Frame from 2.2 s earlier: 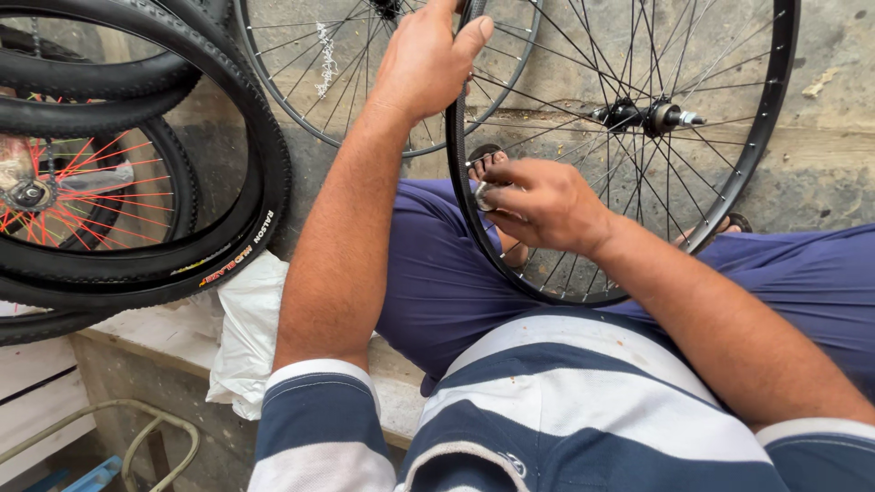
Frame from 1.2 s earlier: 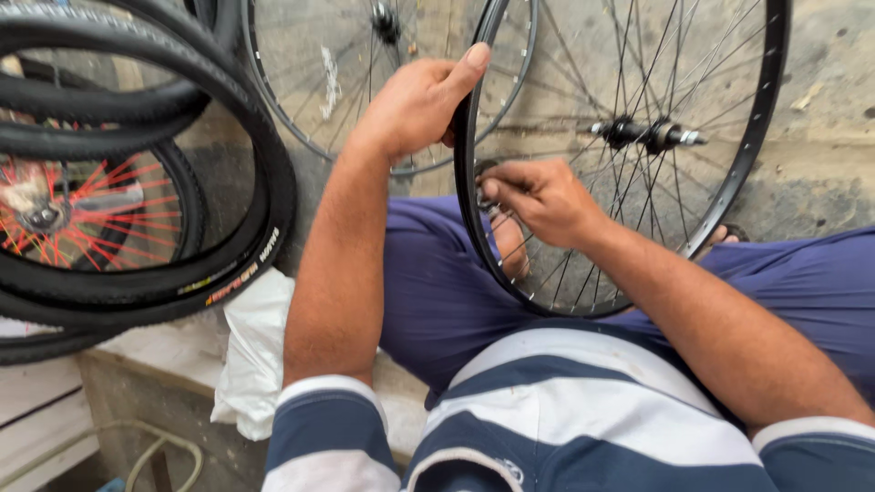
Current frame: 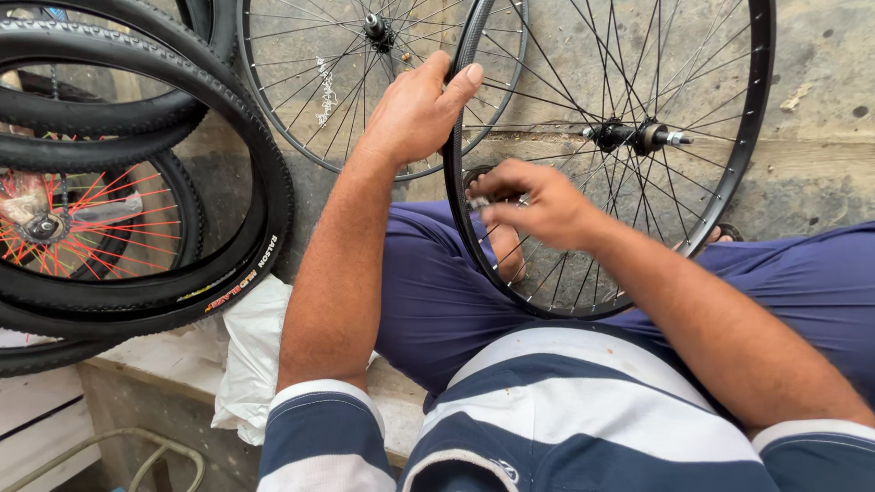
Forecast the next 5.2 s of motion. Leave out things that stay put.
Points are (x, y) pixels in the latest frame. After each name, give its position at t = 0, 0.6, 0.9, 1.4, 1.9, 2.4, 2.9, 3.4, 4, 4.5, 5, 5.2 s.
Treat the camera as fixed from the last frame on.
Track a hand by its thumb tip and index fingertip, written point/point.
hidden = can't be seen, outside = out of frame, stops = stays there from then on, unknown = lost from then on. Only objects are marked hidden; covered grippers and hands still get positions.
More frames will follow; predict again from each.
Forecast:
left hand: (479, 68)/(444, 92) (482, 64)/(449, 84) (484, 65)/(450, 85) (490, 64)/(459, 68) (492, 62)/(468, 57) (494, 67)/(459, 80) (483, 71)/(450, 85) (480, 74)/(446, 88) (469, 76)/(437, 92) (460, 79)/(431, 91) (449, 83)/(420, 101) (450, 83)/(417, 101)
right hand: (483, 226)/(473, 193) (485, 215)/(490, 190) (486, 222)/(466, 197) (483, 217)/(492, 193) (485, 200)/(500, 193) (492, 215)/(484, 190) (492, 225)/(477, 188) (487, 228)/(484, 200) (493, 210)/(490, 191) (475, 206)/(475, 189) (470, 203)/(464, 190) (462, 211)/(465, 189)

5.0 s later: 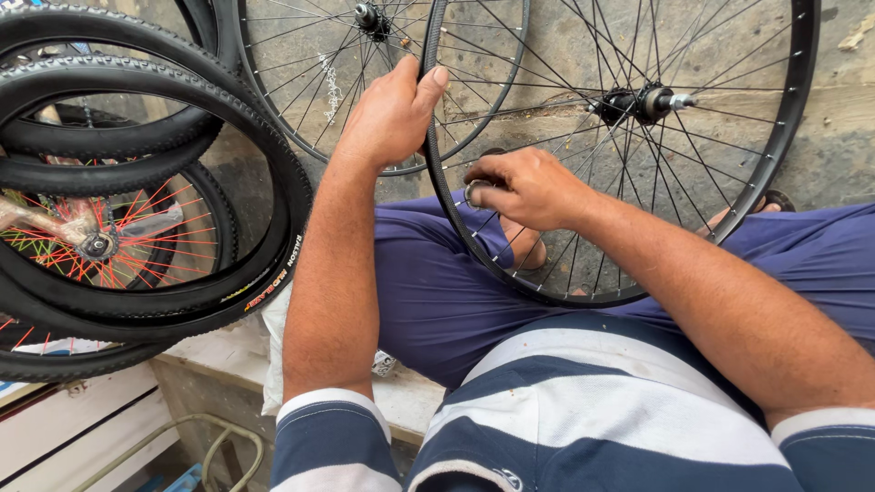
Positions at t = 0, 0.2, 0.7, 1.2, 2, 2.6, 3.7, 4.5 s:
small round metal spoke wrench: (479, 193) (481, 194) (480, 192) (503, 217) (486, 208) (493, 206) (501, 211) (502, 218)
left hand: (442, 70)/(417, 91) (443, 70)/(414, 92) (455, 44)/(435, 65) (460, 37)/(444, 52) (455, 35)/(439, 68) (459, 19)/(443, 62) (467, 14)/(452, 15) (472, 17)/(451, 23)
right hand: (476, 195)/(471, 181) (469, 204)/(471, 179) (473, 208)/(474, 198) (520, 244)/(511, 221) (497, 226)/(483, 199) (501, 223)/(496, 192) (503, 227)/(501, 194) (507, 216)/(499, 190)

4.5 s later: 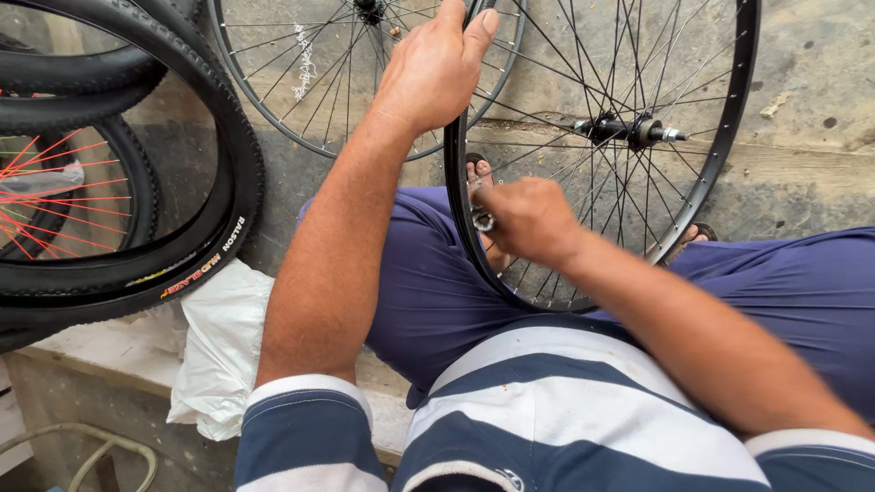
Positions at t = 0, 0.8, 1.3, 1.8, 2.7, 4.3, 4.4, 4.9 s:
small round metal spoke wrench: (483, 219) (488, 199) (476, 190) (477, 191) (479, 197) (483, 209) stops
left hand: (490, 16)/(462, 19) (490, 54)/outside (491, 38)/(454, 75) (494, 28)/(459, 44) (488, 34)/(452, 70) (493, 36)/(456, 60) (492, 36)/(454, 62) (493, 36)/(461, 41)
right hand: (488, 217)/(483, 191) (501, 221)/(498, 205) (479, 183)/(472, 176) (473, 202)/(478, 186) (485, 208)/(478, 178) (485, 213)/(483, 191) (484, 233)/(470, 202) (491, 219)/(488, 209)

